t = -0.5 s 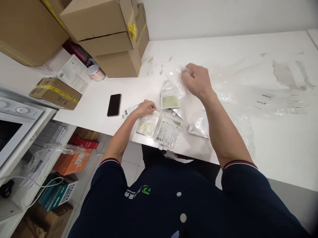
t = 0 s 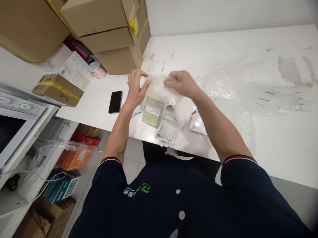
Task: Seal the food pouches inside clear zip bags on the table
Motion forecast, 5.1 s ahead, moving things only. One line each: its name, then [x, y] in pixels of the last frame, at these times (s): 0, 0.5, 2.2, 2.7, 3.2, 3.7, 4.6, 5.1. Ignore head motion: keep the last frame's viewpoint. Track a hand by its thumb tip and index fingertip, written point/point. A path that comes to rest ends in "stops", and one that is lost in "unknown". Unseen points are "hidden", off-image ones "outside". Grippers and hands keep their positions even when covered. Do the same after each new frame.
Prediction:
green powder pouch: [153, 112] [154, 112] [152, 114] [152, 114] [152, 114] [158, 120] [164, 123] [164, 123]
kiwi spout pouch: [139, 108] [139, 108] [139, 108] [139, 108] [138, 103] [162, 107] [176, 105] [176, 105]
kiwi spout pouch: [168, 130] [167, 132] [191, 102] stops
silver foil pouch: [198, 124] [198, 124] [204, 120] [212, 106] [215, 102] stops
clear plastic bag: [166, 96] hidden [278, 66] [284, 64] [267, 70] [287, 38] [160, 112] [138, 110]
clear bubble wrap bag: [238, 129] [238, 129] [238, 129] [251, 134] [251, 124] stops
left hand: [152, 83]/[148, 85] [175, 123]/[172, 119] [202, 141]/[205, 136] [210, 120]/[215, 115] [147, 105]/[139, 99] [178, 104]/[169, 97] [154, 105]/[153, 110] [132, 122]/[125, 126]

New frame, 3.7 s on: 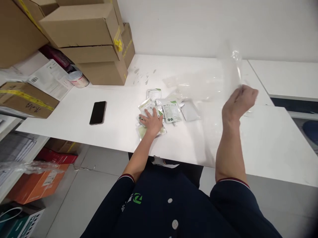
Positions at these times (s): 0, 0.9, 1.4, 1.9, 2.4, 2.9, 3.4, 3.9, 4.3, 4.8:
green powder pouch: [144, 130] [149, 133] [149, 133] [158, 156] [126, 126] [124, 141] [118, 140] [119, 135] [115, 137] [117, 131]
kiwi spout pouch: [147, 118] [159, 116] stops
clear plastic bag: [231, 69] [145, 122] [123, 121] [130, 116] [126, 115] [125, 117] [121, 125] [123, 122] [121, 127] [123, 126]
left hand: [162, 115]/[153, 109] [139, 117]/[138, 121] [117, 134]/[109, 139] [128, 152]/[122, 138] [124, 153]/[127, 147] [118, 155]/[120, 154] [105, 143]/[103, 144] [109, 132]/[109, 126] [109, 143]/[111, 136] [110, 136]/[102, 132]
right hand: [236, 89]/[230, 86] [155, 116]/[158, 123] [144, 120]/[144, 117] [166, 163]/[157, 152] [142, 130]/[132, 123] [133, 149]/[129, 137] [130, 134]/[130, 134] [133, 137]/[125, 132] [131, 130]/[126, 131] [120, 142]/[116, 134]

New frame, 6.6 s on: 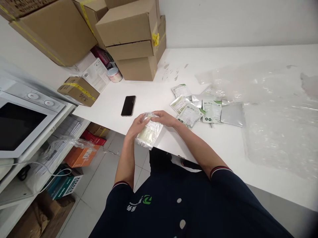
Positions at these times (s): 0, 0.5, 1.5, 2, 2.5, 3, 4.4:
green powder pouch: [150, 132] [147, 106] [148, 103] [146, 105] stops
kiwi spout pouch: [189, 115] [189, 115] [189, 115] [189, 115] [189, 115] [188, 116] [163, 141]
clear plastic bag: [150, 130] [147, 106] [149, 103] [146, 105] stops
clear bubble wrap bag: [278, 136] [278, 136] [281, 126] [226, 97] [163, 107] [172, 122] [163, 123]
left hand: [150, 119]/[149, 113] [144, 100]/[143, 96] [151, 98]/[147, 91] [221, 132]/[200, 101] unknown
right hand: [150, 119]/[149, 118] [163, 128]/[160, 119] [284, 80]/[275, 79] [238, 67]/[231, 77] [180, 119]/[179, 120] [200, 120]/[192, 112] [170, 161]/[163, 142]

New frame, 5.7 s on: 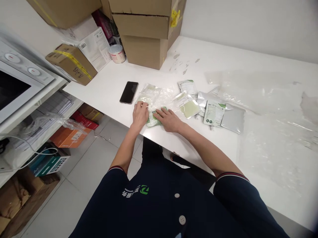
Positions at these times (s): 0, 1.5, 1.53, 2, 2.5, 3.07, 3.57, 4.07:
kiwi spout pouch: [156, 117] [170, 137] [170, 137] [183, 138] [183, 137] [183, 135] [179, 135] [150, 111]
clear bubble wrap bag: [159, 106] [173, 131] [173, 131] [185, 133] [185, 131] [183, 133] [179, 133] [150, 111]
left hand: [148, 110]/[149, 106] [171, 123]/[166, 120] [172, 123]/[166, 121] [183, 122]/[176, 122] [187, 119]/[183, 117] [178, 118]/[179, 119] [179, 126]/[178, 122] [153, 109]/[157, 107]
right hand: [165, 123]/[154, 115] [171, 141]/[168, 140] [172, 141]/[169, 140] [182, 141]/[184, 131] [196, 121]/[197, 120] [195, 127]/[189, 126] [191, 128]/[183, 126] [188, 128]/[182, 124]

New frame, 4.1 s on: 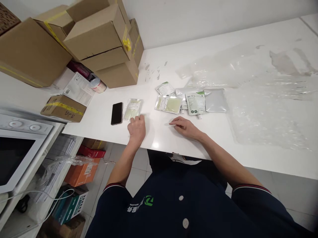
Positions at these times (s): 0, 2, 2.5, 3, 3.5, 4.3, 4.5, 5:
kiwi spout pouch: [137, 124] [140, 119] stops
kiwi spout pouch: [196, 103] [196, 103] [196, 101] [243, 91] [183, 134] [185, 143] [183, 134] [182, 134]
clear bubble wrap bag: [137, 124] [140, 119] stops
clear bubble wrap bag: [266, 120] [168, 130] [138, 84] [172, 126] [171, 125] [175, 127] [178, 126] [172, 127]
left hand: [139, 121]/[143, 119] [161, 125]/[162, 125] [155, 123]/[158, 123] [167, 144]/[174, 137] [170, 145]/[168, 143] [175, 143]/[175, 142] [174, 127]/[170, 128] [169, 142]/[177, 131]

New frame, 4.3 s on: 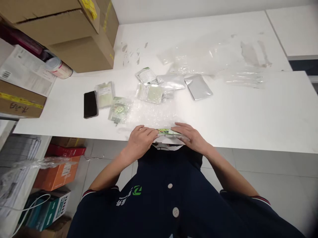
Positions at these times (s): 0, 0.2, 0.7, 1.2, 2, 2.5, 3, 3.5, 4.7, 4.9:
kiwi spout pouch: [166, 132] [164, 123] [163, 123] [160, 120] [157, 119] [156, 118] [150, 117] [121, 81] [119, 82] [119, 82]
clear bubble wrap bag: [157, 118] [160, 117] [153, 117] [158, 120] [153, 119] [156, 118] [150, 118] [121, 81] [119, 82] [119, 82]
clear ribbed plastic bag: [243, 78] [243, 78] [243, 78] [243, 78] [243, 78] [243, 78] [243, 78] [243, 78] [197, 88] [188, 97]
left hand: [156, 134]/[157, 132] [155, 118]/[152, 118] [151, 133]/[159, 122] [144, 120]/[150, 114] [135, 118]/[146, 110] [150, 111]/[152, 106] [140, 112]/[145, 110] [119, 80]/[115, 80] [168, 103]/[166, 97] [166, 105]/[169, 102]
right hand: [177, 136]/[172, 130] [173, 120]/[178, 126] [167, 114]/[173, 111] [171, 120]/[171, 120] [164, 122]/[165, 112] [160, 121]/[163, 115] [153, 121]/[153, 107] [148, 115]/[147, 108] [244, 78]/[224, 86] unknown

